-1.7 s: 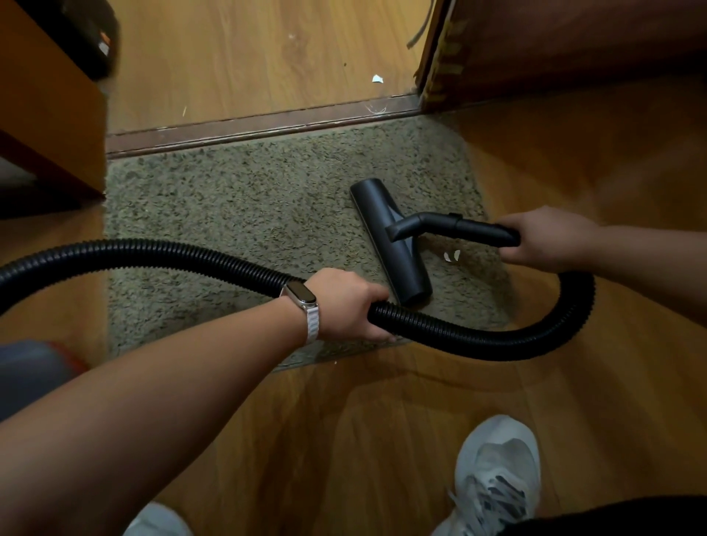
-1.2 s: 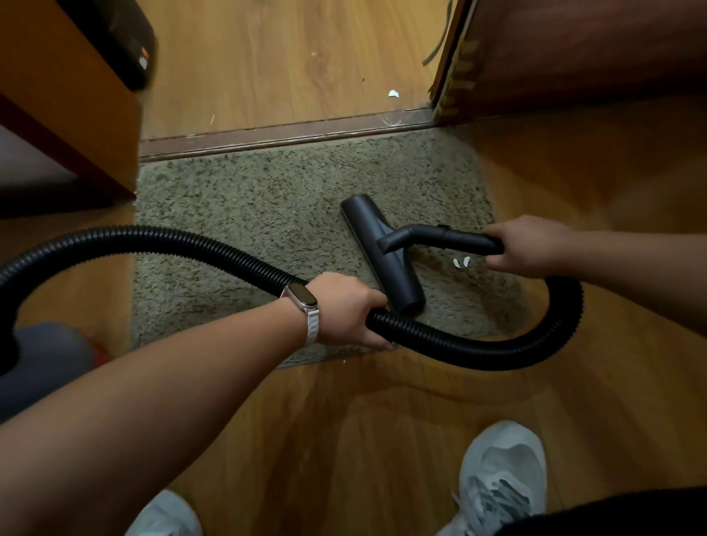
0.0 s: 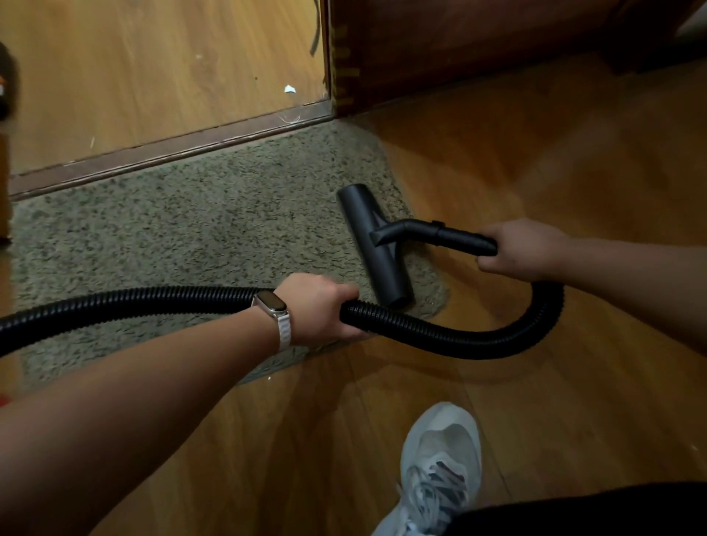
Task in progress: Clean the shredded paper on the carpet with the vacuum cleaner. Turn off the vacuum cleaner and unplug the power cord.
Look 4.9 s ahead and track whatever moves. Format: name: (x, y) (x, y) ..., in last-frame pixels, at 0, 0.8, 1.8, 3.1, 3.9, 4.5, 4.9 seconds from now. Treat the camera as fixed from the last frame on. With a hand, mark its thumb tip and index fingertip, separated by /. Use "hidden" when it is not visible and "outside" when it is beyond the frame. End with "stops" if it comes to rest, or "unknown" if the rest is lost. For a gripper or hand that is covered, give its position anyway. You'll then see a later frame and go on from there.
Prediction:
black vacuum hose with floor nozzle: (398, 326) (389, 327) (258, 349) (116, 381) (75, 366) stops
left hand: (371, 328)/(346, 301) (364, 332)/(340, 304) (221, 350)/(208, 324) (66, 386)/(65, 365) outside outside outside
right hand: (477, 260)/(477, 250) (474, 257)/(474, 249) (305, 272)/(308, 265) (188, 283)/(197, 268) outside outside outside

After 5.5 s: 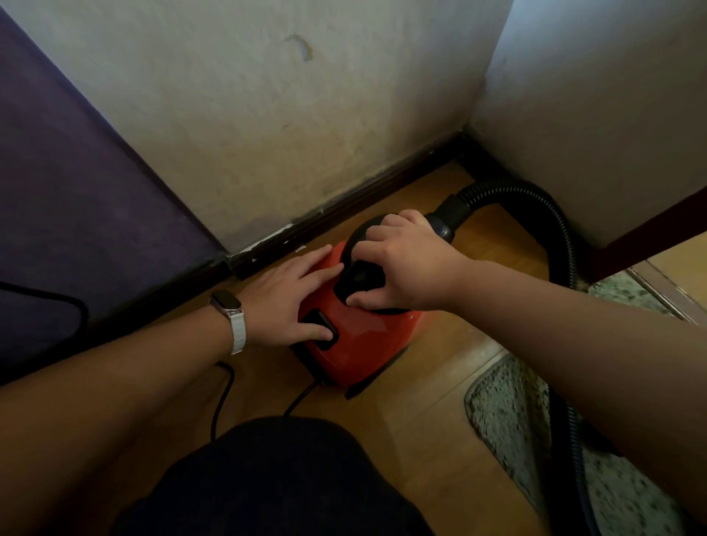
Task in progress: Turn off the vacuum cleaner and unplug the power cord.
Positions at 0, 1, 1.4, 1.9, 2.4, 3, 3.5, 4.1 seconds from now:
red canister vacuum cleaner: (359, 315) (373, 271) stops
black power cord with plug: (229, 370) (229, 370) (229, 370) (148, 232) (123, 245) (228, 330) (256, 269) (359, 305)
left hand: (336, 334)/(339, 258) outside unknown

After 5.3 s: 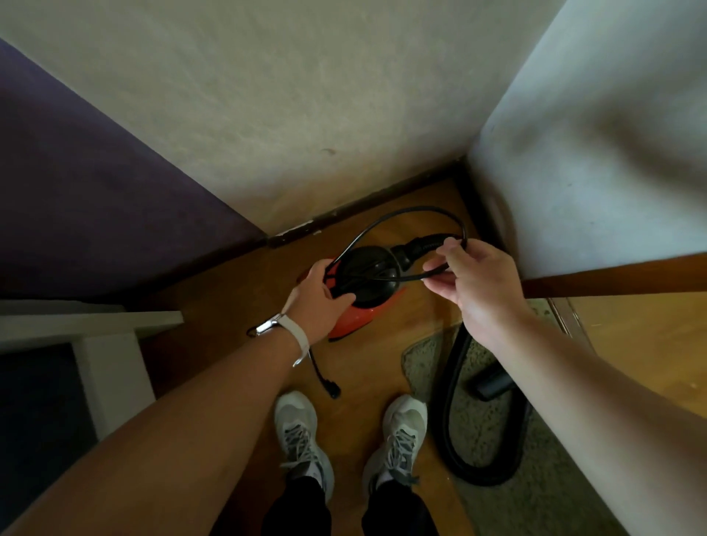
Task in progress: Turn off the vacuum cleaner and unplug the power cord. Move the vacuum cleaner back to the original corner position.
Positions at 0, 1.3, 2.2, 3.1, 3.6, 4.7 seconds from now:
red canister vacuum cleaner: (362, 290) (362, 290) (362, 290) (375, 293) (376, 296) hidden
black vacuum hose with floor nozzle: (449, 376) (449, 376) (449, 376) (460, 341) (462, 347) hidden
black power cord with plug: (387, 219) (371, 222) (372, 244) (372, 255) (375, 252) hidden
left hand: (352, 291)/(339, 264) (377, 233)/(365, 240) (363, 268)/(364, 254) (377, 275)/(378, 266) (379, 277)/(381, 268) unknown
right hand: (449, 240)/(437, 251) (363, 239)/(349, 237) (429, 300)/(429, 292) (444, 343)/(464, 343) (448, 349)/(456, 352) unknown

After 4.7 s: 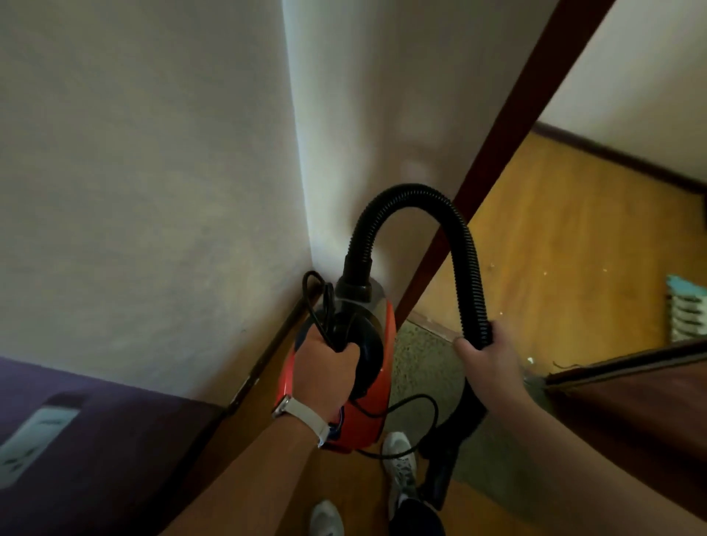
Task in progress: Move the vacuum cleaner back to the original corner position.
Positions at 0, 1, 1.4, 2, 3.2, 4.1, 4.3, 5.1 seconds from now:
black power cord with plug: (320, 309) outside hidden hidden hidden hidden hidden hidden
left hand: (352, 344)/(348, 331) outside unknown

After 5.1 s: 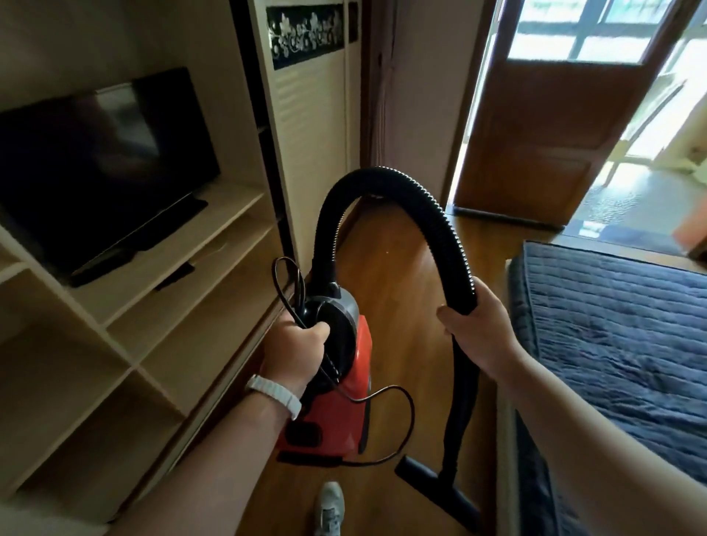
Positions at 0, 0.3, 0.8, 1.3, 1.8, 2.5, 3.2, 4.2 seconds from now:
red canister vacuum cleaner: (334, 378) (338, 284) (381, 228) (426, 174) (444, 156) (464, 130) (515, 105) (562, 100)
black vacuum hose with floor nozzle: (460, 293) (456, 238) (471, 195) (499, 148) (512, 127) (525, 108) (567, 84) (616, 87)
black power cord with plug: (292, 295) (322, 223) (371, 180) (415, 137) (439, 123) (465, 105) (513, 83) (577, 84)
left hand: (319, 333)/(316, 334) (337, 257)/(331, 254) (379, 207)/(379, 203) (422, 161)/(422, 156) (443, 141)/(444, 138) (466, 119)/(467, 117) (515, 96)/(514, 94) (574, 92)/(576, 91)
right hand: (440, 314)/(449, 300) (441, 256)/(450, 249) (457, 205)/(465, 203) (486, 157)/(493, 152) (501, 135)/(506, 130) (515, 116)/(519, 111) (556, 88)/(559, 90) (606, 92)/(611, 90)

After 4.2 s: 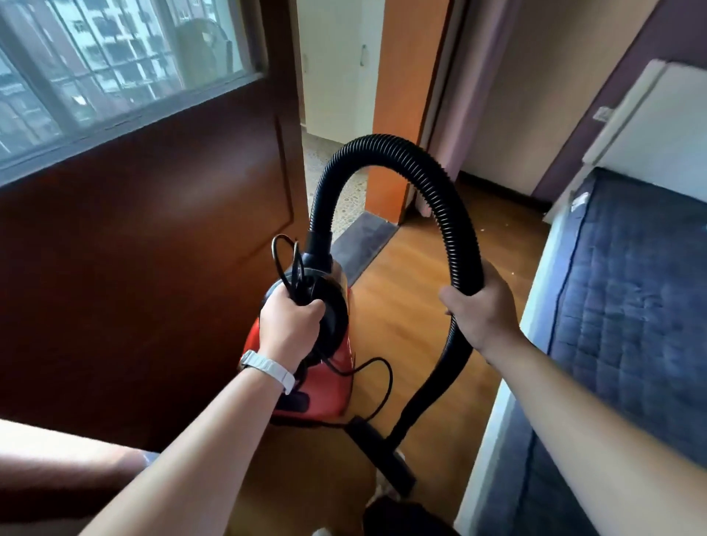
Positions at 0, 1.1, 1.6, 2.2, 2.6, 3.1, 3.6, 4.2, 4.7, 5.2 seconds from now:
red canister vacuum cleaner: (318, 351) (458, 173) (467, 122) (521, 107) (548, 88) (551, 94) (549, 110) (529, 164) (518, 185) (515, 195)
black vacuum hose with floor nozzle: (466, 274) (559, 131) (561, 91) (594, 85) (623, 68) (620, 72) (603, 97) (579, 133) (563, 162) (553, 173)
black power cord with plug: (289, 269) (451, 124) (471, 90) (520, 78) (546, 59) (546, 77) (542, 96) (524, 149) (514, 169) (510, 181)
left hand: (315, 303)/(315, 295) (459, 150)/(459, 147) (472, 110)/(476, 104) (522, 95)/(524, 93) (549, 75)/(550, 72) (550, 88)/(552, 85) (547, 107)/(549, 105) (527, 160)/(529, 157) (519, 179)/(520, 176) (515, 190)/(516, 187)
right hand: (444, 290)/(456, 284) (543, 142)/(551, 136) (546, 100)/(551, 97) (581, 89)/(587, 87) (608, 74)/(615, 69) (608, 81)/(614, 71) (593, 102)/(597, 98) (572, 135)/(577, 133) (557, 163)/(560, 163) (547, 174)/(551, 173)

